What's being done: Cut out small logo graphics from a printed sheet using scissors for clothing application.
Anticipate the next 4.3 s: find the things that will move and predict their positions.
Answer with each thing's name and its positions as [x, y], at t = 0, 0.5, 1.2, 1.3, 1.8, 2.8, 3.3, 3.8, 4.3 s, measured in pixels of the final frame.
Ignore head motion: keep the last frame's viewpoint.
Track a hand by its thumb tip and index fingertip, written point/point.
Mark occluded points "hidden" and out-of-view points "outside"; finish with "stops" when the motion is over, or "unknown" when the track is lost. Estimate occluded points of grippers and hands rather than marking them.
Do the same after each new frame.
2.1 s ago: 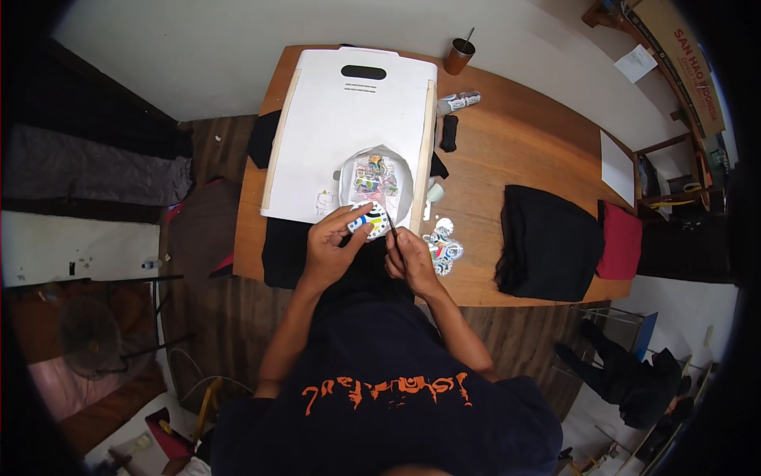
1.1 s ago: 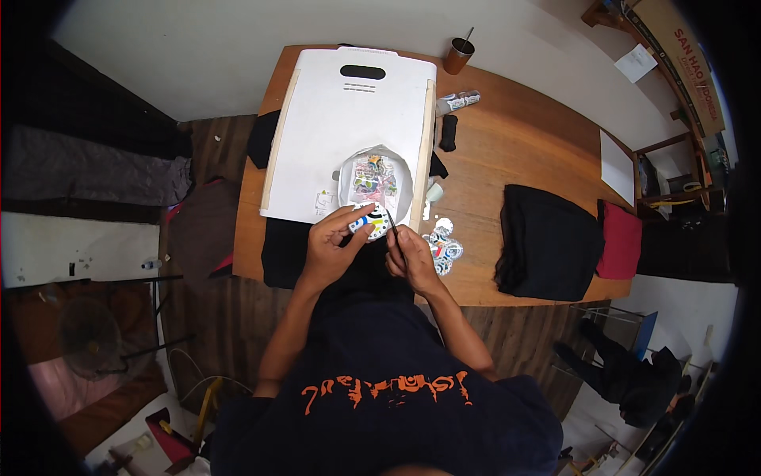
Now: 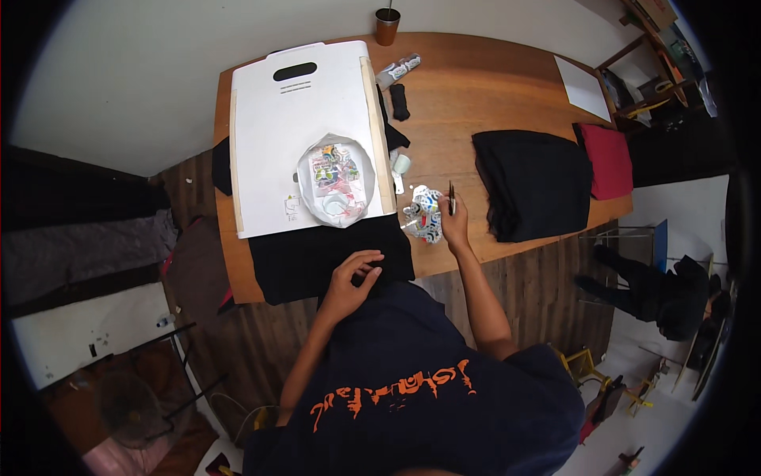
black-handled scissors: [452, 199] [425, 189] [433, 220] [437, 211] [432, 223] [452, 211] [405, 210] [408, 197] [393, 225]
round soccer ball logo cutout: [429, 200] [406, 190] stops
red and white flag cutout: hidden hidden hidden hidden hidden [436, 211] [384, 210] [363, 210] [356, 195]
left hand: [372, 270]/[375, 256] [360, 263]/[362, 249] [362, 266]/[364, 252] [359, 266]/[362, 252] [362, 267]/[365, 253] [358, 255]/[360, 242] [364, 214]/[365, 204] [347, 209]/[349, 197] [344, 202]/[340, 186]
right hand: [435, 194]/[434, 194] [415, 183]/[420, 179] [417, 211]/[423, 213] [422, 205]/[424, 206] [418, 224]/[427, 213] [431, 204]/[433, 207] [378, 207]/[380, 208] [389, 198]/[403, 192] [391, 206]/[380, 211]

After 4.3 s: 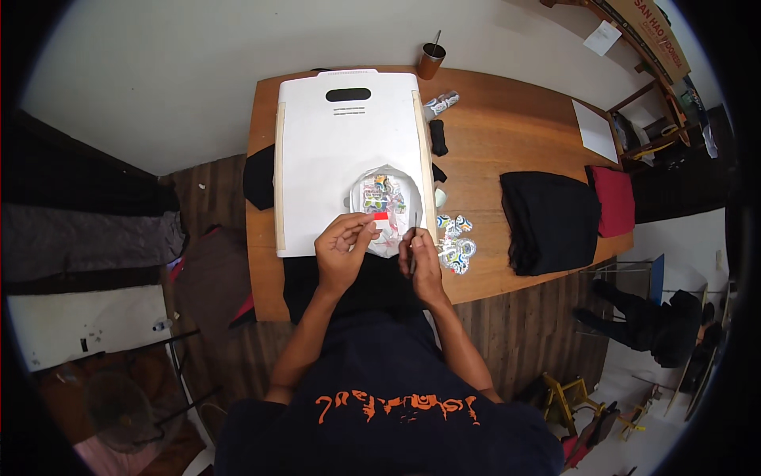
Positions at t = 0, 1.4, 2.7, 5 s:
black-handled scissors: [413, 252] [398, 246] [396, 242] [398, 248]
left hand: [368, 226]/[366, 210] [375, 232]/[377, 216] [376, 232]/[378, 215] [379, 238]/[380, 221]
right hand: [413, 233]/[400, 237] [399, 251]/[380, 255] [400, 251]/[381, 261] [401, 252]/[384, 262]

